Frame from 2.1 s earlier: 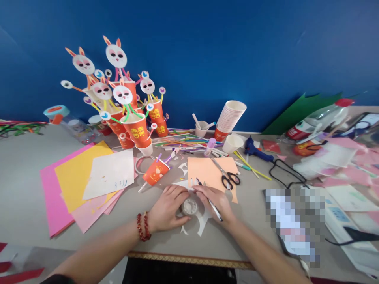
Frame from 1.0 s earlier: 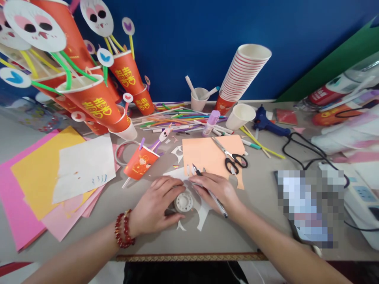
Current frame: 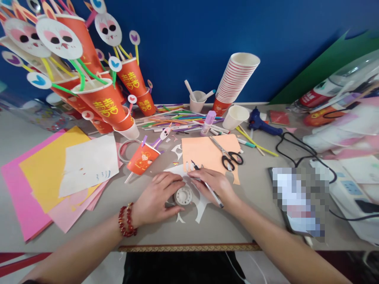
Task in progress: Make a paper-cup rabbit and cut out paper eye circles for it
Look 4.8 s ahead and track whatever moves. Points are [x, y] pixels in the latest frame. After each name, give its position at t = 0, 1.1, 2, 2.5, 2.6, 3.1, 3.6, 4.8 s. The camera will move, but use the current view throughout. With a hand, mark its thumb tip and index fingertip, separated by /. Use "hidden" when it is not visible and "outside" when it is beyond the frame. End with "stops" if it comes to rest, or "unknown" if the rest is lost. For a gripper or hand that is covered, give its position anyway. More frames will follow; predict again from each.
black gel pen: [209, 188] [209, 200] [198, 196] [198, 199] [199, 199] [200, 197] [184, 184] [182, 196]
right hand: [195, 179]/[188, 177] [194, 199]/[193, 204] [187, 197]/[188, 204] [187, 198]/[189, 205] [186, 197]/[189, 205] [189, 199]/[191, 207] [181, 190]/[185, 196] [177, 200]/[183, 207]

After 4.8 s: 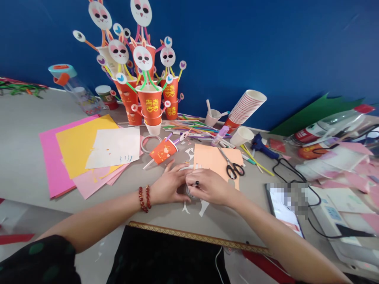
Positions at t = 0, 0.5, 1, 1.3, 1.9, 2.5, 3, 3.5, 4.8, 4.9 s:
small clear tape roll: [189, 191] [192, 190] [190, 190] [190, 190] [191, 190] [190, 190] [190, 190] [192, 191] [193, 177] [195, 180]
black gel pen: [196, 185] [207, 182] [210, 197] [207, 197] [220, 184] [212, 196] [203, 199] [226, 190] [221, 201] [221, 201]
white paper with circular cutouts: [203, 205] [203, 205] [203, 205] [203, 205] [203, 205] [203, 205] [203, 205] [203, 205] [207, 191] [209, 192]
left hand: [192, 203]/[197, 179] [192, 203]/[196, 182] [192, 201]/[194, 183] [193, 202]/[194, 184] [192, 202]/[194, 184] [191, 201]/[194, 184] [191, 202]/[193, 184] [190, 201]/[194, 184] [193, 187]/[196, 166] [194, 190]/[198, 168]
right hand: [191, 187]/[195, 193] [199, 183]/[202, 190] [198, 192]/[197, 198] [198, 191]/[200, 198] [209, 182]/[209, 188] [201, 193]/[199, 195] [197, 192]/[200, 199] [219, 187]/[212, 178] [215, 197]/[208, 188] [215, 197]/[208, 187]

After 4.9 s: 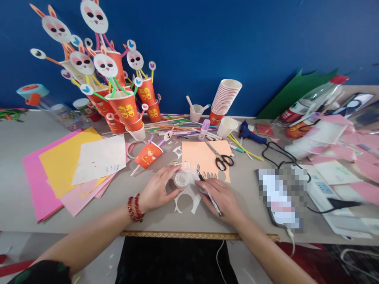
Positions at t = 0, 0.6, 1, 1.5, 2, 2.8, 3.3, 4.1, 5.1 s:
small clear tape roll: [181, 178] [191, 192] [195, 197] [199, 195] [198, 195] [197, 198] stops
black gel pen: [210, 195] [212, 195] [214, 193] [215, 192] [215, 191] [221, 207] [214, 211] [202, 181] [214, 202]
white paper with circular cutouts: [190, 189] [186, 175] [187, 174] [187, 177] stops
left hand: [182, 188]/[182, 166] [191, 202]/[195, 183] [194, 208]/[199, 187] stops
right hand: [204, 192]/[196, 184] [206, 191]/[197, 183] [209, 187]/[201, 179] [211, 187]/[202, 179] [211, 186]/[202, 179] [209, 200]/[208, 206] [204, 203]/[201, 208] [200, 188]/[203, 192] [203, 198]/[203, 205]

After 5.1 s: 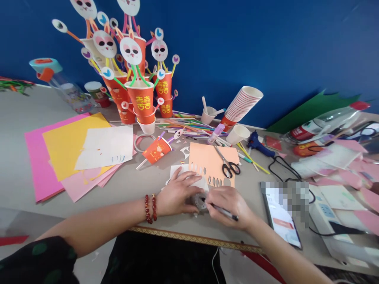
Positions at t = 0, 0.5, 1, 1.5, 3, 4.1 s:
small clear tape roll: [200, 202] [197, 202] [200, 203] [200, 201] [200, 152] [200, 152]
black gel pen: [221, 210] [215, 219] [206, 189] [233, 182] [238, 192] [250, 180]
left hand: [198, 211]/[203, 192] [199, 212]/[203, 193] [200, 212]/[204, 191] [199, 213]/[204, 193] [192, 172]/[198, 169] [176, 180]/[182, 179]
right hand: [210, 204]/[210, 211] [208, 205]/[211, 214] [202, 194]/[207, 201] [222, 177]/[218, 173] [225, 182]/[222, 172] [256, 184]/[244, 165]

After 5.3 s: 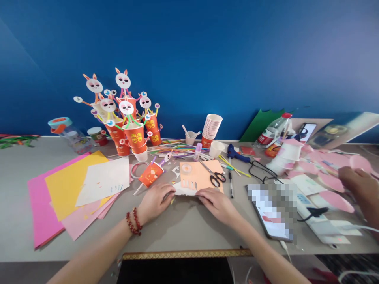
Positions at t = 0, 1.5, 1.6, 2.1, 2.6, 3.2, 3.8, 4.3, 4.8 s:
black gel pen: [231, 184] [231, 184] [231, 184] [231, 184] [231, 184] [231, 184] [231, 184] [233, 181] [213, 185]
white paper with circular cutouts: [185, 190] [187, 192] [189, 192] [192, 202] [188, 212] [199, 208] [193, 203] stops
left hand: [174, 193]/[177, 194] [174, 197]/[178, 186] [174, 197]/[179, 184] [178, 196]/[180, 183] [191, 191]/[209, 184] [195, 198]/[200, 194] [185, 245]/[195, 222] [189, 241]/[192, 221] [177, 183]/[183, 183]
right hand: [202, 196]/[197, 198] [210, 197]/[206, 197] [212, 193]/[209, 194] [214, 199]/[213, 201] [202, 239]/[198, 225] [210, 205]/[209, 202] [234, 177]/[234, 175] [231, 176]/[230, 171] [210, 182]/[206, 175]

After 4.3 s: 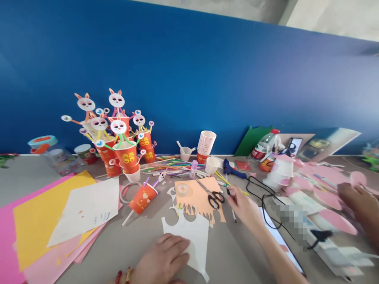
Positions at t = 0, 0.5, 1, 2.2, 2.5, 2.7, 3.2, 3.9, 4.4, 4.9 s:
black gel pen: [232, 204] [211, 212] [201, 198] [198, 200] [197, 203] [185, 184] stops
white marker: hidden hidden hidden hidden hidden hidden hidden [214, 234] [208, 208] [237, 215]
left hand: outside/[190, 259] [172, 211]/[178, 210] [176, 183]/[177, 186] [187, 191]/[191, 192] [189, 198]/[190, 201] [175, 182]/[178, 184] [177, 176]/[177, 180] [192, 222]/[191, 215] [187, 215]/[185, 212] [164, 228]/[162, 237]
right hand: [229, 196]/[227, 190] [208, 205]/[203, 197] [200, 197]/[197, 190] [203, 203]/[195, 198] [204, 200]/[199, 200] [211, 178]/[209, 181] [203, 173]/[204, 173] [188, 215]/[192, 209] [193, 203]/[195, 211] [221, 208]/[222, 212]

